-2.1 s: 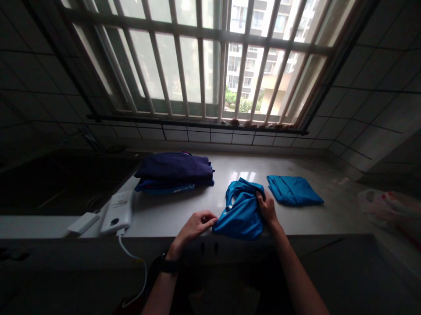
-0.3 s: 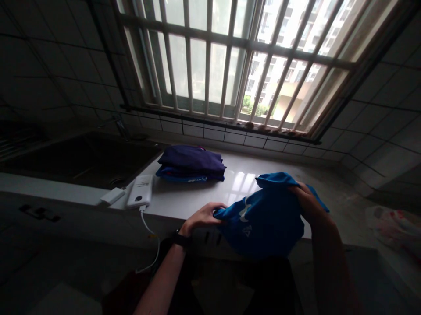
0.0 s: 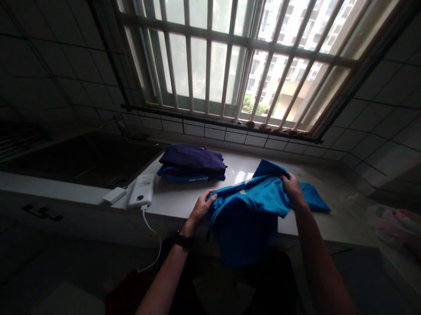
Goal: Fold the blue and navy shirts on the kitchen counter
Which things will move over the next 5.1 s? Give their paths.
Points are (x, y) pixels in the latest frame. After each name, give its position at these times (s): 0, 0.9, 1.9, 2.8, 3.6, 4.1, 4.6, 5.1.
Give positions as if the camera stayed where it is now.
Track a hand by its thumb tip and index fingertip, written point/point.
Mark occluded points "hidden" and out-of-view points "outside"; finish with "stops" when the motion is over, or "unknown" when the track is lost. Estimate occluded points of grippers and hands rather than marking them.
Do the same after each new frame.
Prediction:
blue T-shirt: (249, 214) (238, 224) (236, 213) (237, 213) (230, 213) (223, 212) (239, 213) (240, 213)
left hand: (218, 197)/(218, 193) (210, 187)/(209, 191) (227, 204)/(229, 194) (227, 204)/(228, 193) (224, 199)/(225, 187) (179, 190)/(178, 192) (223, 200)/(225, 191) (222, 201)/(222, 192)

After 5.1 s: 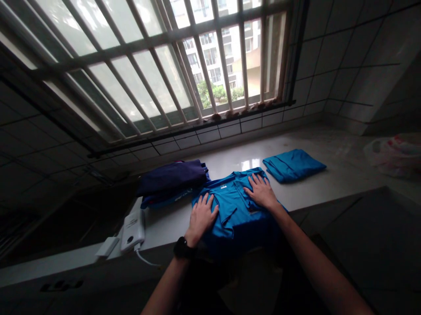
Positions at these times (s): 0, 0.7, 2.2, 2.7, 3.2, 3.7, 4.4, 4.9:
blue T-shirt: (237, 210) (237, 214) (238, 207) (237, 208) (239, 210) (240, 205) (240, 201) (240, 200)
left hand: (215, 206)/(213, 197) (205, 182)/(205, 181) (200, 238)/(204, 234) (200, 235)/(204, 233) (196, 236)/(199, 235) (204, 220)/(211, 205) (201, 236)/(214, 231) (216, 219)/(217, 206)
right hand: (245, 188)/(248, 178) (249, 177)/(245, 177) (286, 221)/(281, 215) (283, 219)/(279, 214) (290, 217)/(286, 213) (285, 211)/(271, 201) (295, 210)/(282, 200) (270, 209)/(268, 196)

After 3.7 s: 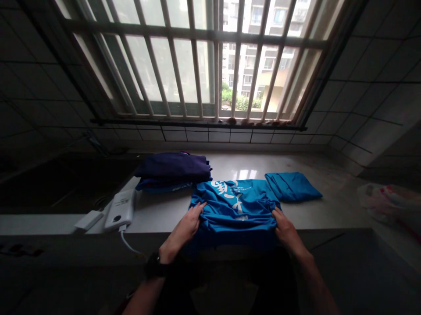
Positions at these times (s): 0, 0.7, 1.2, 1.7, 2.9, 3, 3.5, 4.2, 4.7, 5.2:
blue T-shirt: (236, 212) (238, 207) (237, 205) (229, 206) (236, 202) (237, 206) (243, 192) (230, 199) (230, 207) (237, 196)
left hand: (197, 217)/(207, 204) (192, 233)/(206, 231) (209, 219)/(213, 206) (204, 225)/(208, 213) (201, 228)/(215, 224) (197, 232)/(211, 227) (221, 183)/(224, 172) (232, 229)/(226, 211) (200, 231)/(219, 221) (223, 189)/(220, 178)
right hand: (276, 228)/(266, 215) (288, 229)/(278, 217) (263, 223)/(264, 209) (254, 211)/(251, 200) (250, 237)/(240, 223) (255, 241)/(243, 233) (265, 188)/(258, 175) (249, 200)/(239, 195) (242, 234)/(231, 222) (251, 190)/(250, 185)

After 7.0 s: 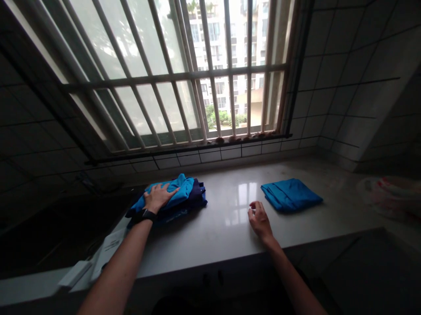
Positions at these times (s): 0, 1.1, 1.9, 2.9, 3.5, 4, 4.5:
blue T-shirt: (291, 194) (291, 194) (291, 194) (290, 193) (256, 192) (208, 223) (226, 224)
right hand: (251, 209)/(250, 208) (252, 210)/(250, 208) (252, 213)/(247, 210) (279, 195)/(281, 193) (261, 161)/(260, 162) (209, 158)/(218, 161) (246, 156)/(245, 154)

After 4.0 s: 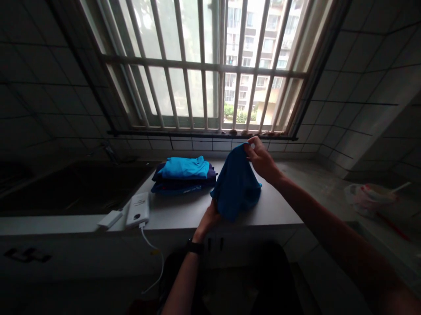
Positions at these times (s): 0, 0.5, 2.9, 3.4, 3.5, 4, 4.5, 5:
blue T-shirt: (236, 186) (237, 198) (249, 211) (248, 212) (248, 211) (251, 210) (254, 215) (250, 222)
left hand: (227, 211)/(221, 195) (220, 214)/(221, 213) (204, 203)/(202, 199) (196, 201)/(208, 199) (195, 200)/(208, 198) (203, 199)/(210, 198) (217, 202)/(218, 200) (213, 202)/(216, 200)
right hand: (242, 140)/(245, 145) (261, 148)/(260, 146) (243, 208)/(242, 192) (259, 184)/(255, 186) (269, 174)/(266, 178) (286, 173)/(287, 170) (246, 199)/(247, 194) (259, 213)/(258, 211)

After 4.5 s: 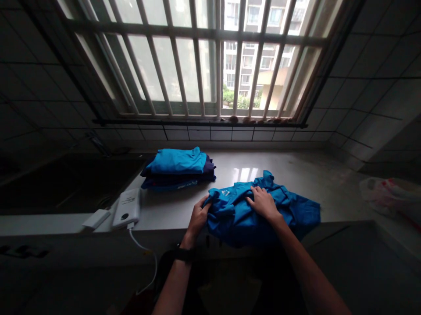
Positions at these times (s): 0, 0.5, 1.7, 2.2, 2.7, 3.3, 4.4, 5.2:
blue T-shirt: (257, 214) (252, 221) (234, 204) (238, 211) (236, 214) (237, 215) (237, 215) (241, 214)
left hand: (215, 200)/(216, 196) (210, 199)/(213, 197) (204, 151)/(207, 148) (231, 202)/(231, 190) unknown
right hand: (247, 195)/(249, 188) (262, 211)/(261, 209) (268, 164)/(265, 161) (247, 197)/(251, 188) (248, 191)/(253, 182) (248, 191)/(254, 182) (248, 191)/(253, 182) (300, 196)/(303, 201)

